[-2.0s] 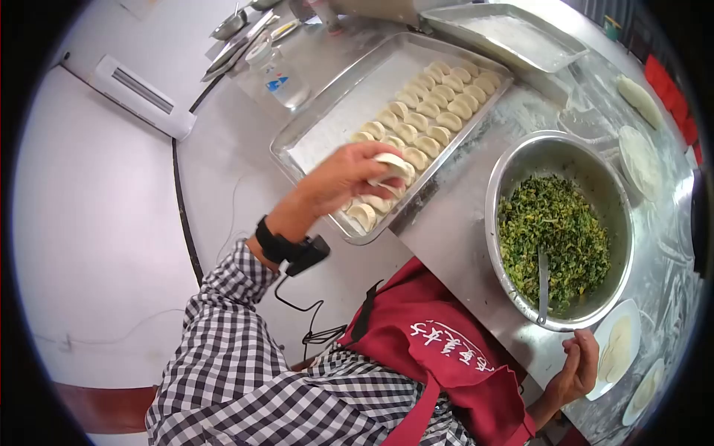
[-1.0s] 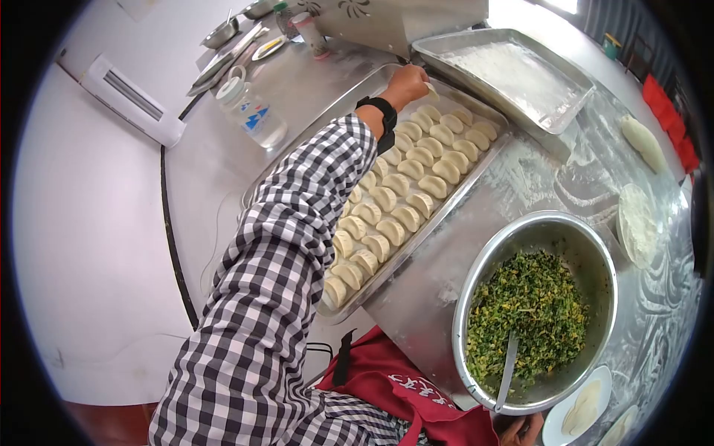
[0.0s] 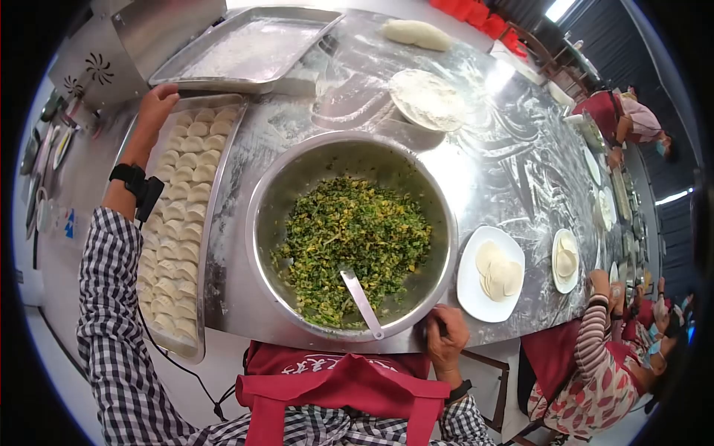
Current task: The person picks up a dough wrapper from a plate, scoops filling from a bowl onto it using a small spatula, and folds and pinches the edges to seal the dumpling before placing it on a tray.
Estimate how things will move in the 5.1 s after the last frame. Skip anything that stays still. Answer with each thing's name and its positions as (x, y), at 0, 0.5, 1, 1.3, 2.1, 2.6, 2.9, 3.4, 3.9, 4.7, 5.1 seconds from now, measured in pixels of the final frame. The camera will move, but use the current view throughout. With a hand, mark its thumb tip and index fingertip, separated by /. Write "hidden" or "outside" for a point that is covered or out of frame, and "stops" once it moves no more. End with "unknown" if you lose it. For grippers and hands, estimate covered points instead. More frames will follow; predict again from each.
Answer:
round dough wrapper: (504, 275) (504, 275) (504, 275) (504, 275) (504, 275) (504, 275) (504, 275) (501, 274) (509, 285) (341, 320) (263, 326)
left hand: (176, 96)/(177, 88) (270, 108)/outside unknown
right hand: (433, 317)/(436, 310) (434, 317)/(439, 310) (436, 318)/(437, 312) (436, 318)/(437, 312) (433, 321)/(437, 316) (434, 320)/(438, 316) (497, 309)/(503, 305) (504, 288)/(508, 284) (525, 285)/(522, 281) (397, 345)/(401, 330) (378, 342)/(376, 334)

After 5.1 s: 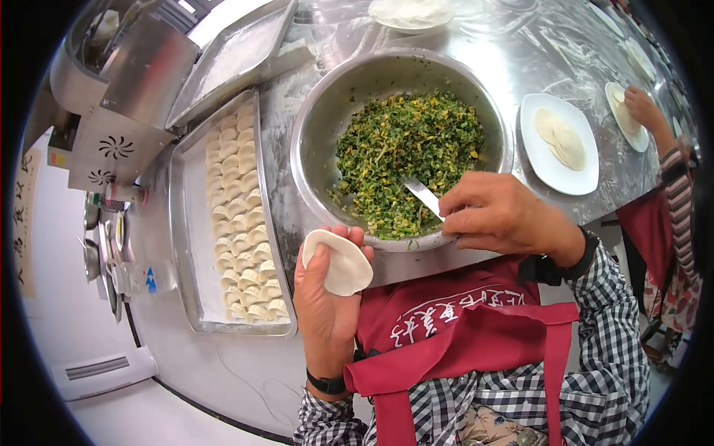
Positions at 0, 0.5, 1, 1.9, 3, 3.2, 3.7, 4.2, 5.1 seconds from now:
round dough wrapper: (338, 263) (346, 274) (351, 272) (348, 270) (382, 224) (373, 225) (334, 245) (333, 248) (374, 231)
small metal spatula: (427, 198) (414, 192) (419, 189) (426, 181) (405, 220) (410, 226) (427, 200) (423, 184) (405, 200)
left hand: (322, 251)/(323, 227) (331, 267)/(330, 247) (335, 266)/(333, 248) (315, 263)/(334, 244) (348, 210)/(381, 189) (345, 214)/(376, 192) (297, 239)/(321, 215) (298, 242)/(321, 218) (334, 220)/(365, 194)
right hand: (465, 241)/(458, 229) (448, 216)/(445, 215) (436, 184)/(429, 177) (427, 168)/(424, 173) (448, 243)/(443, 234) (466, 243)/(462, 233) (441, 195)/(435, 191) (428, 166)/(425, 167) (454, 186)/(441, 176)

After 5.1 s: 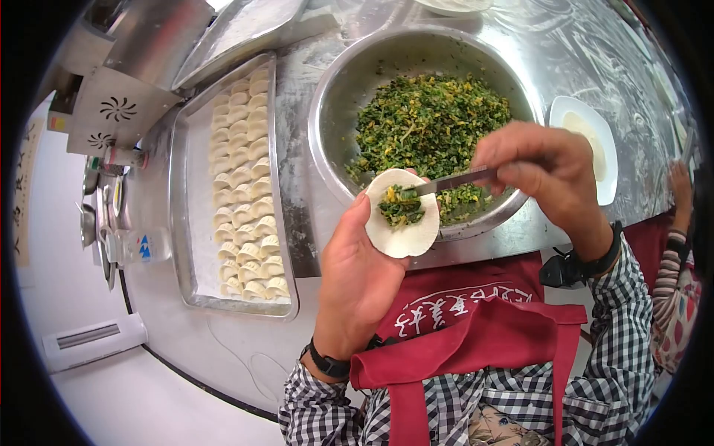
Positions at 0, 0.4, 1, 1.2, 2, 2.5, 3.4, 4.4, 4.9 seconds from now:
round dough wrapper: (400, 213) (398, 204) (415, 211) (410, 214) (421, 214) (425, 212) (480, 208) (483, 208) (475, 215)
small metal spatula: (448, 182) (439, 216) (461, 204) (476, 192) (487, 219) stops
left hand: (360, 196)/(394, 172) (364, 186)/(403, 167) (373, 184)/(408, 163) (367, 187)/(399, 165) (390, 191)/(411, 169) (392, 186)/(416, 159) (488, 223)/(485, 173) (496, 232)/(478, 173) (488, 230)/(475, 177)
right hand: (502, 175)/(490, 161) (494, 253)/(495, 242) (499, 181)/(486, 171) (516, 161)/(505, 154) (503, 259)/(497, 223) (510, 215)/(511, 193) (494, 239)/(505, 215) (506, 219)/(524, 190) (499, 214)/(516, 191)

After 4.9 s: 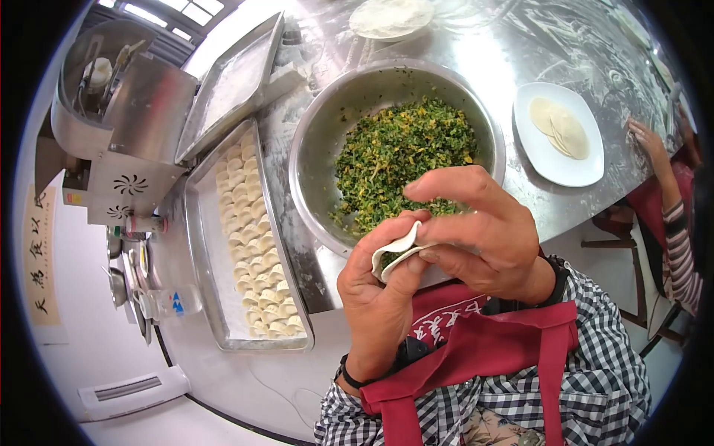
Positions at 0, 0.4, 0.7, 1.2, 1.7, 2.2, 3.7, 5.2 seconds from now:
round dough wrapper: (400, 252) (397, 251) (400, 252) (406, 255) (404, 255) (415, 256) (404, 245) (408, 251)
left hand: (420, 261)/(401, 218) (424, 260)/(392, 208) (424, 260)/(391, 213) (422, 268)/(396, 220) (427, 264)/(404, 213) (427, 270)/(418, 221) (419, 257)/(405, 211) (419, 257)/(406, 208)
right hand: (425, 247)/(429, 226) (415, 248)/(423, 230) (413, 254)/(422, 235) (415, 263)/(422, 240) (419, 259)/(425, 247) (419, 259)/(422, 241) (418, 251)/(420, 240) (421, 244)/(426, 232)

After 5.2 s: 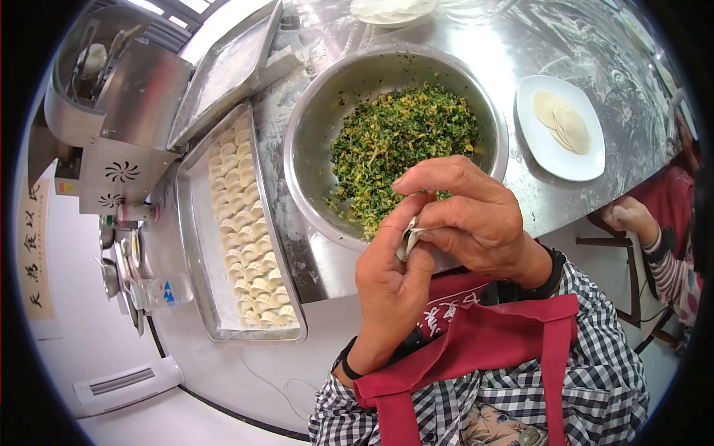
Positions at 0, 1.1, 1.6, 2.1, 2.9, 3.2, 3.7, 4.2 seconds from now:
round dough wrapper: (409, 237) (415, 235) (419, 222) (415, 227) (428, 230) (429, 218) (435, 213) (429, 224)
left hand: (421, 245)/(408, 192) (426, 243)/(411, 191) (430, 235)/(405, 186) (425, 235)/(411, 189) (418, 246)/(406, 183) (435, 234)/(417, 183) (423, 228)/(421, 187) (405, 221)/(426, 188)
right hand: (424, 230)/(430, 217) (429, 233)/(430, 217) (430, 233)/(431, 220) (425, 233)/(429, 218) (429, 234)/(427, 219) (431, 234)/(436, 212) (430, 223)/(434, 203) (434, 234)/(436, 221)

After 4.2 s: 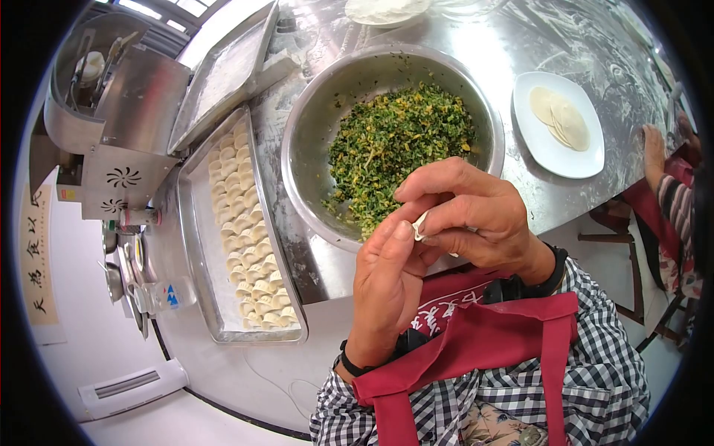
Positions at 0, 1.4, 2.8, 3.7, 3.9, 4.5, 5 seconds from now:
round dough wrapper: (422, 226) hidden (424, 228) (424, 218) (430, 227) (426, 239) (447, 246)
left hand: (398, 224)/(420, 190) (378, 224)/(429, 194) (388, 218)/(428, 191) (402, 225)/(418, 190) (403, 221)/(419, 188) (399, 218)/(417, 184) (418, 223)/(448, 201)
right hand: (427, 236)/(428, 223) (432, 236)/(433, 232) (432, 239)/(428, 228) (428, 235)/(427, 219) (425, 231)/(422, 220) (437, 235)/(435, 227) (443, 246)/(444, 238)

